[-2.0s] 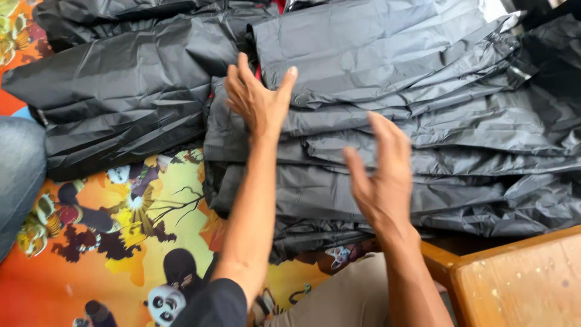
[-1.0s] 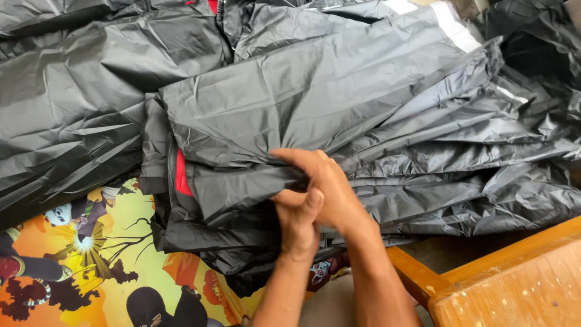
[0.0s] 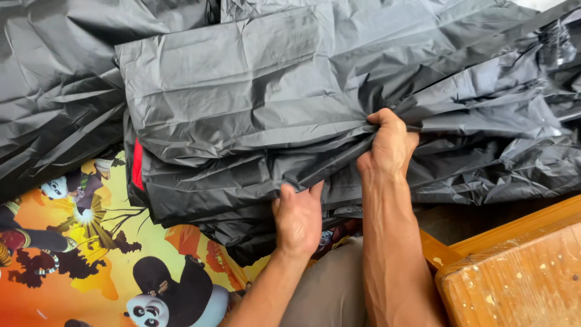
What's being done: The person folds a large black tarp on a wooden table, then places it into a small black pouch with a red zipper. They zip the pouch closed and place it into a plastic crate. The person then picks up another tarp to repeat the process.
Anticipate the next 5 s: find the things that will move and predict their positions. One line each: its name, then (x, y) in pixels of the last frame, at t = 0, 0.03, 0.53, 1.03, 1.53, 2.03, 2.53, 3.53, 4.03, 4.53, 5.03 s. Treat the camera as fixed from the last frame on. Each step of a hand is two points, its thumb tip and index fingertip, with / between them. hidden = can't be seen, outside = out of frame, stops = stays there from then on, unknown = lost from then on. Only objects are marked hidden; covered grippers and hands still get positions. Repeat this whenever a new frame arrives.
black tarp with reflective stripe: (331, 104) (332, 102) (438, 165) outside outside outside outside outside outside outside outside
left hand: (284, 181)/(295, 175) (285, 171)/(298, 160) (251, 189)/(274, 154) outside outside outside outside outside outside outside outside
right hand: (366, 120)/(388, 117) (364, 120)/(385, 114) (354, 233)/(375, 204) outside outside outside outside outside outside outside outside

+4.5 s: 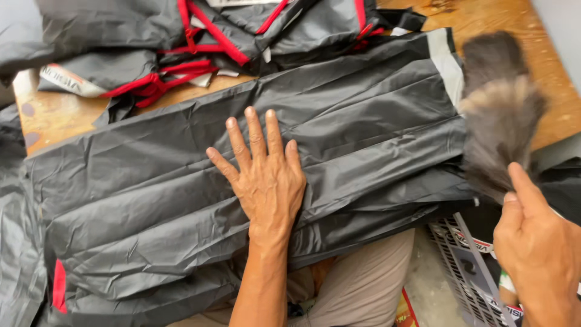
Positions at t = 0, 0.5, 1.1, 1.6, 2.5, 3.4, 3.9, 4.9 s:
black tarp with reflective stripe: (259, 177) (268, 175) (275, 179) (264, 165) (259, 203) (259, 203) (274, 200) (277, 240)
brown feather duster: (497, 114) (508, 123) (301, 151) (145, 225) (187, 183) (415, 137) (300, 141) (287, 26)
left hand: (293, 150)/(271, 117) (296, 155)/(274, 123) (342, 152)/(321, 114) (366, 185)/(341, 135) (294, 187)/(259, 137) (301, 307)/(280, 229) (220, 281)/(234, 252) (103, 286)/(106, 207)
right hand: (510, 207)/(509, 173) (516, 217)/(511, 185) (347, 266)/(337, 227) (208, 322)/(202, 301) (297, 301)/(290, 278) (378, 253)/(408, 210) (404, 221)/(373, 194) (459, 111)/(433, 97)

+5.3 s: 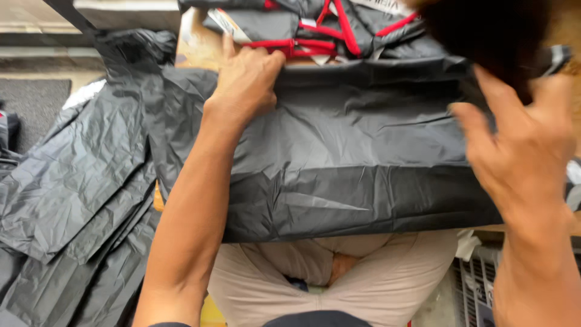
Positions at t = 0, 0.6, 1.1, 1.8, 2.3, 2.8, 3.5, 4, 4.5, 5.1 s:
black tarp with reflective stripe: (350, 150) (341, 155) (340, 151) (356, 150) (366, 141) (370, 145) (350, 142) (350, 142) (350, 142) (349, 177)
brown feather duster: (490, 32) (354, 155) (387, 153) (438, 150) (272, 156) (206, 168) outside outside outside hidden
left hand: (267, 93)/(274, 71) (332, 169)/(329, 135) (340, 163)/(332, 129) (340, 164)/(330, 130) (430, 211)/(419, 199) (433, 196)/(441, 194) outside outside (500, 208)/(521, 169) (287, 155)/(287, 92)
right hand: (449, 116)/(484, 78) (400, 241)/(393, 208) unknown

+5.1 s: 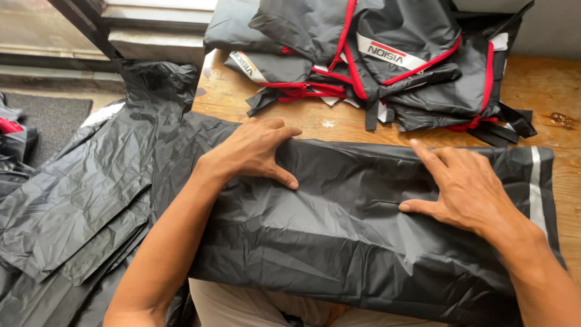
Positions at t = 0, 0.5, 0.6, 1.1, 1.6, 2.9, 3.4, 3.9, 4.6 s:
black tarp with reflective stripe: (354, 218) (337, 212) (342, 218) (355, 234) (360, 172) (356, 183) (360, 180) (364, 180) (353, 173)
left hand: (297, 194)/(300, 135) (247, 191)/(258, 150) (249, 191)/(256, 160) (252, 207)/(263, 187) (229, 185)/(256, 173) (293, 209)/(283, 192) (309, 194)/(295, 197) (331, 179)/(300, 179) (334, 186)/(342, 180)
right hand: (405, 213)/(415, 147) (398, 203)/(414, 162) (399, 203)/(420, 182) (428, 222)/(423, 209) (519, 267)/(499, 208) (404, 225)/(425, 213) (415, 189)/(447, 199) (412, 186)/(440, 178) (409, 175)/(433, 170)

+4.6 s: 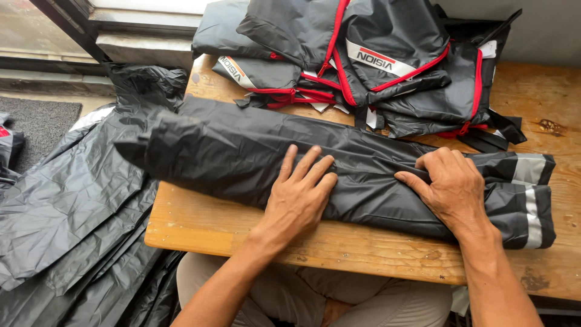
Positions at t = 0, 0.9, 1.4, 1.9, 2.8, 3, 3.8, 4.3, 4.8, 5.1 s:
black tarp with reflective stripe: (345, 177) (349, 174) (349, 174) (353, 196) (353, 201) (356, 206) (356, 206) (348, 202) (281, 183) (274, 187)
left hand: (323, 192)/(331, 185) (320, 186)/(330, 143) (317, 189)/(327, 132) (311, 165)/(316, 174) (309, 227)/(322, 213) (316, 228)/(316, 211) (401, 241)/(416, 211) (396, 241)/(413, 210) (364, 228)/(370, 220) (373, 238)/(393, 231)
right hand: (400, 180)/(425, 175) (350, 185)/(359, 137) (357, 187)/(374, 138) (395, 206)/(378, 203) (370, 233)/(361, 218) (355, 230)/(380, 193) (423, 222)/(471, 222) (456, 221)/(569, 276) (351, 228)/(332, 200) (365, 240)/(333, 206)

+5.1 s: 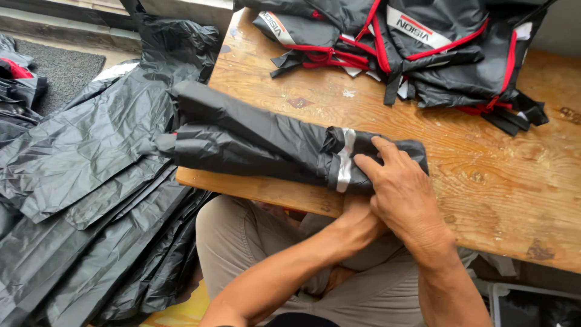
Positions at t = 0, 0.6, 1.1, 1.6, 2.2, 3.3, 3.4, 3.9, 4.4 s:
black tarp with reflective stripe: (300, 147) (296, 151) (296, 148) (297, 150) (302, 149) (352, 143) (352, 142) (351, 149) (389, 168)
left hand: (386, 209)/(407, 201) (324, 172)/(301, 147) (309, 158)/(312, 150) (305, 159)/(306, 148) (320, 194)/(292, 178) (300, 105)/(298, 75) (316, 110)/(304, 91) (321, 114)/(322, 117) (388, 135)/(373, 150)
right hand: (388, 196)/(361, 163) (338, 200)/(340, 164) (311, 156)/(346, 147) (316, 147)/(335, 145) (320, 140)/(343, 135) (325, 156)/(343, 141) (328, 156)/(347, 137) (331, 197)/(348, 155) (339, 218)/(364, 183)

